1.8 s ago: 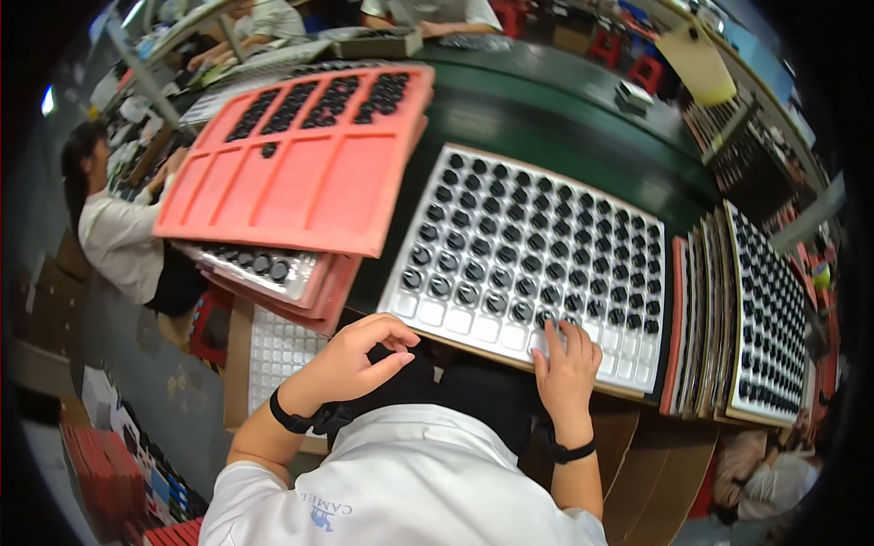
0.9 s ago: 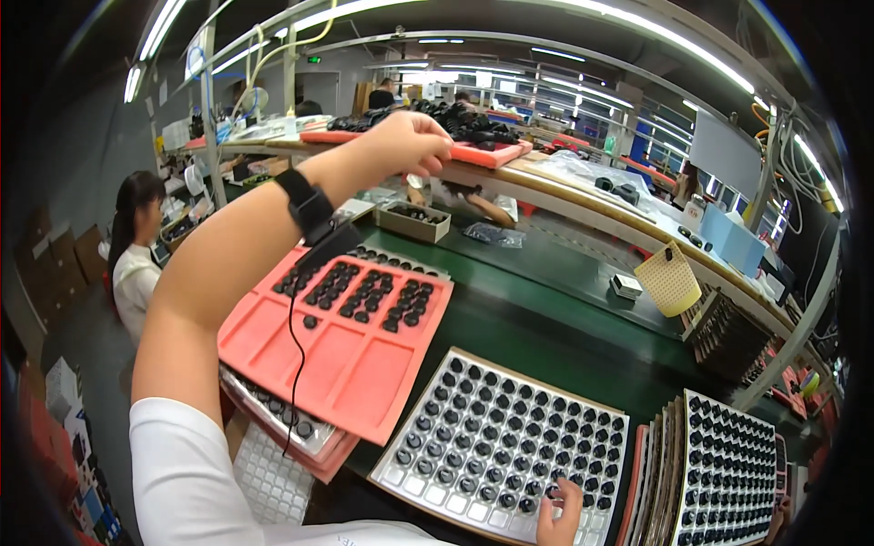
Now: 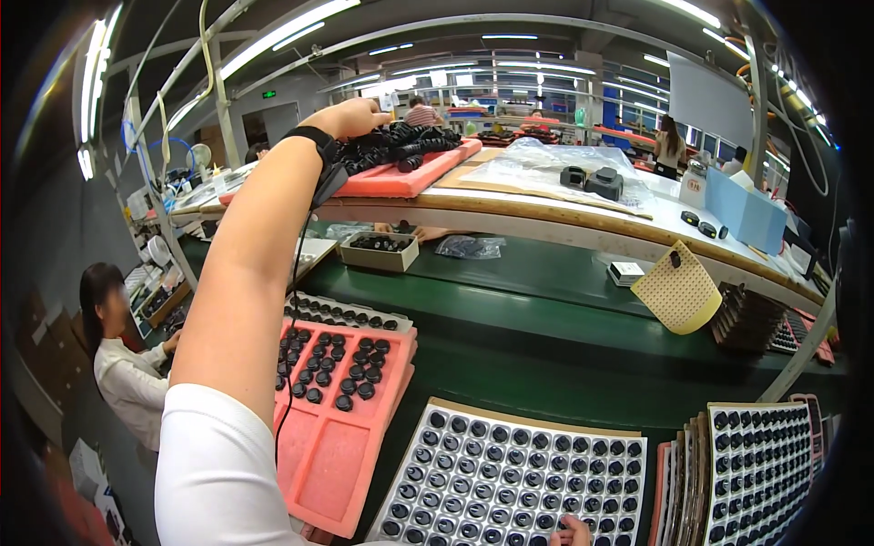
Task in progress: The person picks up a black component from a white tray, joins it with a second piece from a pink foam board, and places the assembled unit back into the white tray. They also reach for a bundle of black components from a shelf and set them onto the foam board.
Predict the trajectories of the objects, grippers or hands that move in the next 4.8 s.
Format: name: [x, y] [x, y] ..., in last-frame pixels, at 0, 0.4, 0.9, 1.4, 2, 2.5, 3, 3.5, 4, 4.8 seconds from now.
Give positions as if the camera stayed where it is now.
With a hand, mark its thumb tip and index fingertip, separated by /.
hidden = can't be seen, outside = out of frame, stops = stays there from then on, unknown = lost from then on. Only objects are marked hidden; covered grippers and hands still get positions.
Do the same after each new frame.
stack of black discs: hidden [347, 124] [351, 129] [297, 114] [237, 305] [289, 452] [295, 471] [322, 500] stops
left hand: [390, 120]/[378, 123] [358, 125]/[350, 121] [362, 129]/[352, 122] [283, 83]/[313, 105] [203, 269]/[260, 291] [270, 436]/[283, 419] [273, 458]/[280, 433] [332, 520]/[328, 491] [342, 517]/[333, 497] [281, 493]/[278, 475]
right hand: [555, 539]/[569, 520] [556, 541]/[568, 525] [552, 543]/[561, 529] [551, 545]/[559, 531] outside outside/[364, 534] [328, 505]/[314, 470] [356, 529]/[351, 508] [364, 519]/[354, 496] [434, 522]/[424, 509]

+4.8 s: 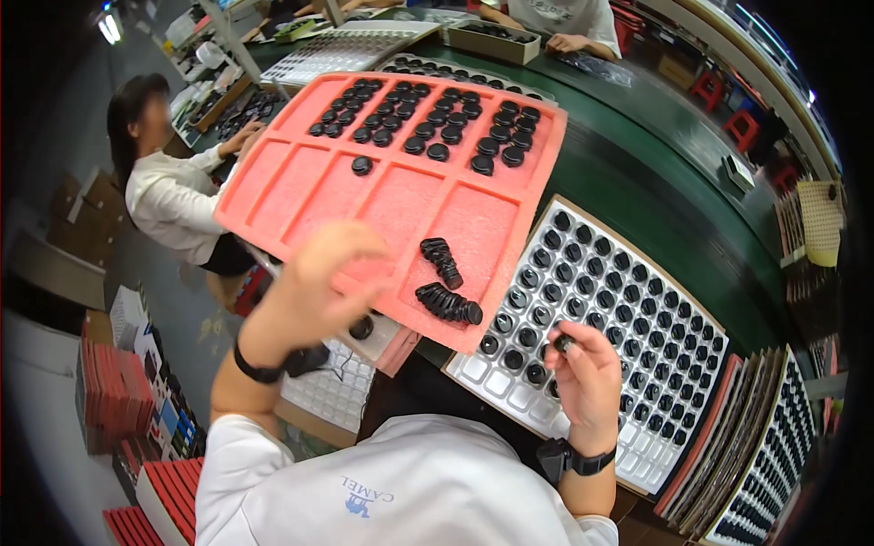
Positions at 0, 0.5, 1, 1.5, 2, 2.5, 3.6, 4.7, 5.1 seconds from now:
round black cap: [362, 165] [359, 165] [355, 223] [516, 395] [516, 400] [518, 407] [522, 418] [520, 408] [576, 411]
small black disc with metal center: [564, 343] [579, 392] [576, 404] [571, 418] [546, 412] [537, 411] [541, 421] [531, 411] [582, 414]
left hand: [380, 285]/[382, 256] [349, 164]/[346, 158] [359, 236]/[353, 214] [512, 411]/[536, 382] [510, 413]/[527, 384] [511, 426]/[528, 394] [518, 437]/[531, 404] [513, 429]/[527, 389] [512, 402]/[518, 374]
right hand: [573, 348]/[563, 328] [583, 395]/[584, 380] [575, 411]/[582, 391] [576, 426]/[575, 399] [543, 419]/[553, 395] [545, 406]/[540, 392] [551, 417]/[548, 399] [522, 426]/[540, 403] [577, 427]/[591, 413]

